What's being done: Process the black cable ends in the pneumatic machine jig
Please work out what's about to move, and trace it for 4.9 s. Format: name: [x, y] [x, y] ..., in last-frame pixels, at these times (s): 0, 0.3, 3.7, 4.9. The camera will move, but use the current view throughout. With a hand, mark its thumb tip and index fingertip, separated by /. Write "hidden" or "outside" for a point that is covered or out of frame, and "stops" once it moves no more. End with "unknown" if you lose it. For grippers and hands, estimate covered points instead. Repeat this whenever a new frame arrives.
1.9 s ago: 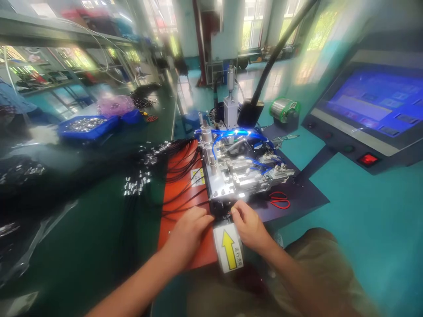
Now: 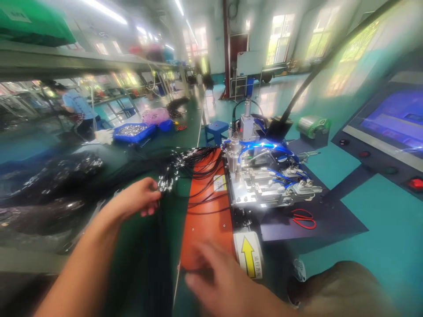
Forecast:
black cable: [159, 194] [166, 190] [222, 195] [224, 193]
left hand: [161, 197]/[160, 197] [169, 188]/[165, 189] [223, 190]/[216, 198] [225, 192]/[217, 198]
right hand: [192, 282]/[191, 254] [168, 253]/[169, 238] [206, 259]/[192, 241] [209, 258]/[197, 245]

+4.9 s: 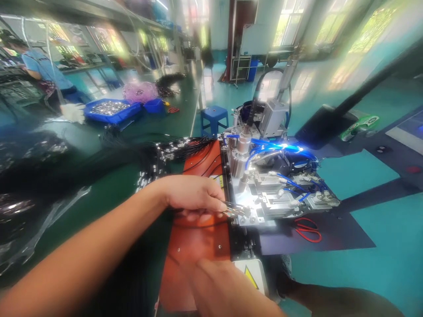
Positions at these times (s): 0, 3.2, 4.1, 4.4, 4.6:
black cable: [223, 206] hidden [256, 265] [254, 263] [251, 262]
right hand: [199, 293]/[184, 275] [195, 287]/[186, 276] [266, 288]/[261, 266] [267, 278]/[262, 271] [263, 276]/[258, 272]

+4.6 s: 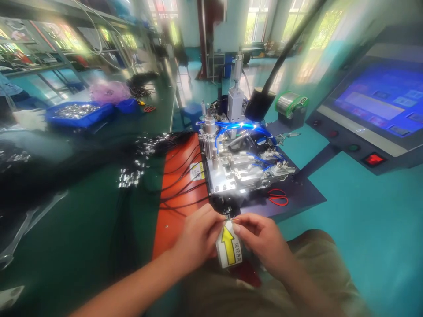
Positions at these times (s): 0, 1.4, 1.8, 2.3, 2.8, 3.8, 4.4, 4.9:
left hand: [222, 222]/[225, 225] [216, 220]/[216, 228] [217, 219]/[216, 226] [216, 220]/[215, 227] [215, 221]/[214, 230] [220, 227]/[224, 228] [219, 227]/[222, 232] [219, 226]/[224, 228]
right hand: [234, 226]/[231, 227] [229, 217]/[227, 220] [229, 216]/[226, 220] [228, 217]/[225, 220] [229, 217]/[227, 221] [232, 217]/[230, 224] [233, 225]/[233, 226] [234, 219]/[235, 225]

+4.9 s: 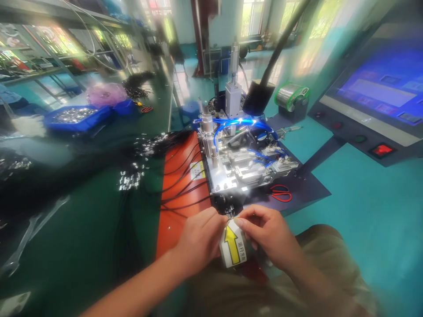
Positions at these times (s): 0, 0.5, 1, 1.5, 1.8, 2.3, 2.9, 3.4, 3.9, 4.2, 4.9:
black cable: [228, 219] [228, 219] [227, 218] [227, 218] [228, 219] [227, 218] [227, 218] [227, 211] stops
left hand: [221, 226]/[226, 228] [222, 227]/[226, 229] [224, 227]/[227, 226] [222, 227]/[225, 230] [223, 227]/[226, 230] [224, 227]/[226, 230] [224, 227]/[228, 226] [220, 220]/[228, 215] [215, 214]/[226, 211] stops
right hand: [236, 219]/[238, 224] [235, 219]/[239, 225] [236, 222]/[236, 230] [246, 210]/[248, 224] [239, 214]/[244, 228] [240, 213]/[243, 225] [238, 212]/[241, 223] [239, 205]/[240, 216] [237, 202]/[237, 211] stops

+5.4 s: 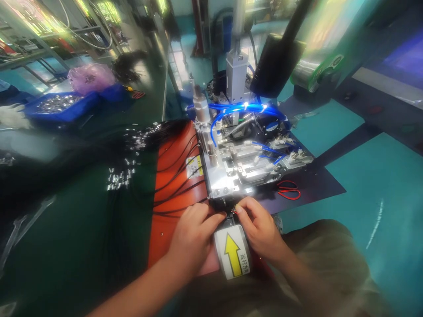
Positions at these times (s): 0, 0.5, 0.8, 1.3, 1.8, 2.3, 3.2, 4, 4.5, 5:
black cable: [227, 215] [227, 215] [227, 215] [227, 215] [227, 214] [227, 214] [221, 214] [183, 206] stops
black cable: hidden hidden hidden hidden hidden hidden hidden hidden [100, 198] [190, 214]
left hand: [213, 221]/[224, 217] [215, 221]/[224, 219] [215, 221]/[225, 218] [214, 220]/[224, 218] [213, 221]/[223, 220] [213, 221]/[224, 219] [210, 232]/[218, 220] [123, 215]/[94, 227] [105, 202]/[105, 197] [184, 222]/[192, 206]
right hand: [239, 206]/[239, 216] [245, 209]/[242, 215] [241, 216]/[240, 221] [241, 212]/[241, 220] [240, 206]/[234, 211] [239, 207]/[238, 213] [246, 231]/[243, 237] outside outside/[155, 316] [222, 255]/[203, 261]

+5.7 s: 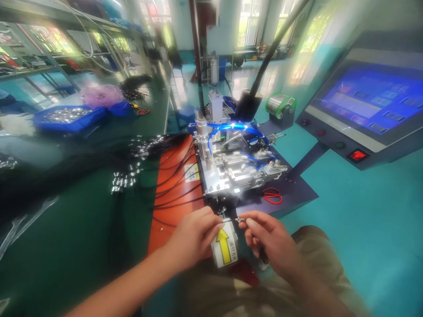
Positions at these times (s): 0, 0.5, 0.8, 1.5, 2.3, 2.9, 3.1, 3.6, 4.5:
left hand: [220, 226]/[223, 231] [220, 225]/[222, 231] [220, 225]/[223, 231] [217, 227]/[214, 234] [217, 225]/[209, 237] [217, 226]/[214, 236] [215, 231]/[212, 241] [213, 234]/[212, 239] [215, 233]/[216, 240]
right hand: [247, 219]/[240, 220] [239, 221]/[234, 221] [239, 219]/[234, 219] [234, 214]/[230, 217] [229, 213]/[225, 218] [230, 215]/[227, 223] [229, 216]/[225, 223] [231, 224]/[229, 223] [225, 217]/[225, 221]

